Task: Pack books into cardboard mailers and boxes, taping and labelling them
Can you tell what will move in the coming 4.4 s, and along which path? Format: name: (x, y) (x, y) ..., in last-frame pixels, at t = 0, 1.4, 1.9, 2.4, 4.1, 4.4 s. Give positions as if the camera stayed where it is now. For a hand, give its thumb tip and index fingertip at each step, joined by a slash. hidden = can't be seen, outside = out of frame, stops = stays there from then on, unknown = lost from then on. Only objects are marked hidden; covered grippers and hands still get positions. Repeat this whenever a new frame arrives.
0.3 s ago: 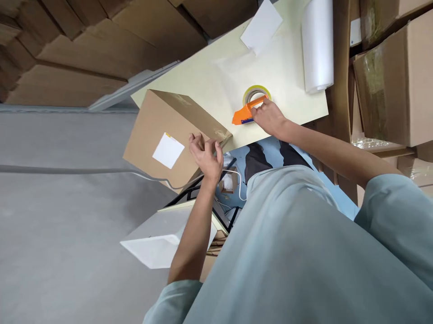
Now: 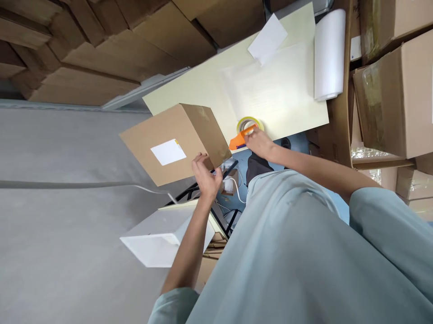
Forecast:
long brown cardboard box: (176, 144) (181, 144) (177, 141) (162, 137) (126, 129) (153, 126)
orange and blue tape dispenser: (246, 133) (253, 114) (249, 109) (230, 89) hidden hidden
left hand: (218, 164)/(210, 154) (224, 155)/(224, 152) (215, 142)/(196, 133) (217, 145)/(201, 129) (140, 100)/(151, 97) (182, 129)/(188, 128)
right hand: (251, 144)/(247, 144) (252, 122)/(254, 122) (245, 123)/(250, 118) (209, 105)/(223, 106) unknown

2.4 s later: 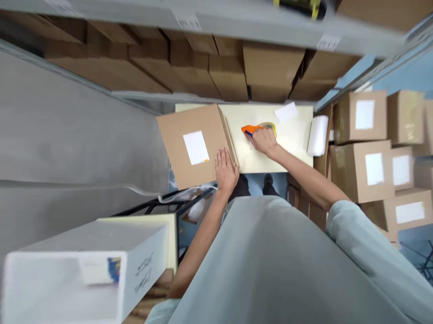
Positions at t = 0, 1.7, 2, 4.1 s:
long brown cardboard box: (198, 146) (207, 125) (212, 132) (197, 139)
orange and blue tape dispenser: (258, 132) outside hidden outside
left hand: (236, 165)/(228, 150) (222, 123)/(227, 124) (222, 146)/(226, 146) (233, 150)/(237, 147)
right hand: (247, 137)/(253, 141) outside (248, 58)/(232, 56) (235, 158)/(233, 159)

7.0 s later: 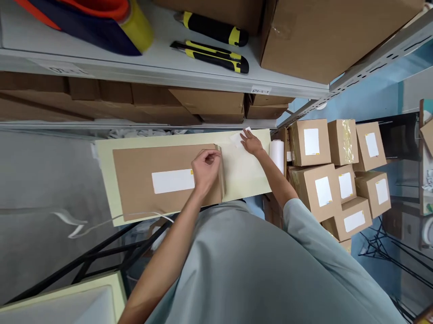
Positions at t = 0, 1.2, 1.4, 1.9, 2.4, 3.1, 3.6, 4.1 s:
white shipping label: (241, 138) (252, 134) (253, 133) (271, 132) (279, 137) (215, 167) (98, 239) outside
left hand: (216, 156)/(220, 155) (238, 144)/(239, 144) (237, 144)/(239, 144) (256, 146)/(260, 136) (255, 143)/(261, 135) (210, 177)/(211, 169) (80, 240)/(127, 204) outside/(54, 266)
right hand: (242, 141)/(240, 134) (246, 140)/(242, 142) (246, 139)/(244, 142) (274, 133)/(273, 138) (282, 140)/(278, 145) (214, 190)/(215, 182) (129, 220)/(164, 217) (7, 248)/(85, 236)

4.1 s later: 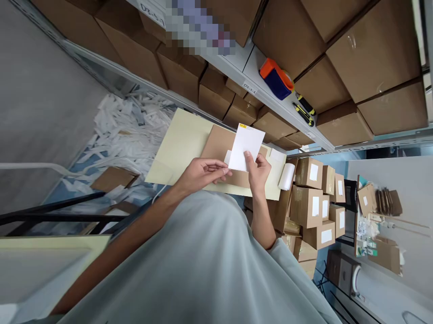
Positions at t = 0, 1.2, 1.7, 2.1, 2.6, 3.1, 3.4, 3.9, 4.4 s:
white shipping label: (246, 148) (205, 158) (240, 161) (250, 163) (265, 167) (273, 162) (273, 166) (265, 165) (253, 170)
label backing paper: hidden (199, 153) (143, 121) (55, 72) hidden hidden hidden hidden hidden
left hand: (234, 170)/(228, 171) (195, 156)/(198, 158) unknown
right hand: (247, 151)/(247, 163) (217, 158)/(215, 161) (250, 163)/(248, 167) (261, 169)/(258, 172) (273, 168)/(269, 170) (278, 167)/(275, 170) (279, 167)/(276, 170) (256, 182)/(254, 183) (263, 172)/(261, 174)

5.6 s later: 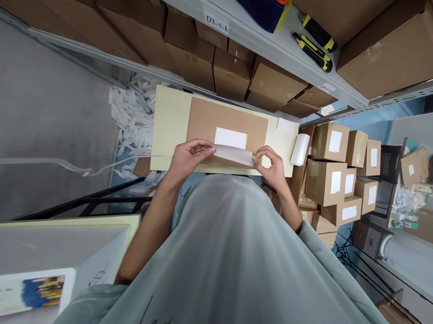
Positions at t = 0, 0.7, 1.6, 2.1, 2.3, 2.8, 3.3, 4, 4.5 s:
white shipping label: (234, 156) (231, 140) stops
left hand: (218, 150)/(210, 147) (215, 139)/(212, 140) (214, 138)/(214, 139) (214, 138)/(214, 139) (215, 139)/(214, 139) (216, 138)/(215, 139) (230, 145)/(228, 131) (228, 145)/(227, 128) (231, 141)/(229, 123)
right hand: (253, 158)/(254, 162) (245, 138)/(249, 144) (246, 139)/(247, 144) (246, 140)/(246, 144) (245, 140)/(246, 144) (245, 141)/(245, 144) (238, 146)/(237, 136) (235, 146)/(236, 132) (234, 146)/(236, 133)

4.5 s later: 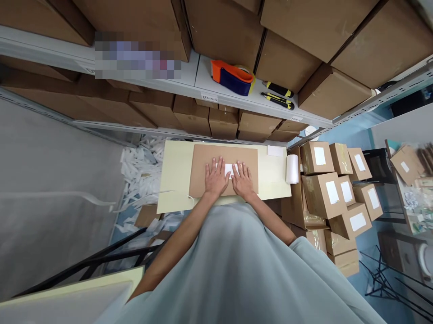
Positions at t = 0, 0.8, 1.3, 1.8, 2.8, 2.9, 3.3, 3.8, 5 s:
long brown cardboard box: (224, 169) (224, 169) (224, 169) (210, 172) (198, 173) (200, 173) (204, 187) (288, 281) (337, 318)
white shipping label: (229, 170) (229, 170) (229, 170) (215, 151) hidden hidden hidden hidden hidden
left hand: (229, 172)/(225, 158) (217, 172)/(216, 158) (187, 182)/(185, 174) (177, 174)/(168, 163) (171, 171)/(164, 167) unknown
right hand: (232, 176)/(232, 165) (242, 173)/(244, 162) (256, 182)/(262, 176) (245, 176)/(249, 166) (240, 168)/(248, 163) (240, 168)/(248, 163) (252, 190)/(249, 189) (310, 309)/(303, 297) outside

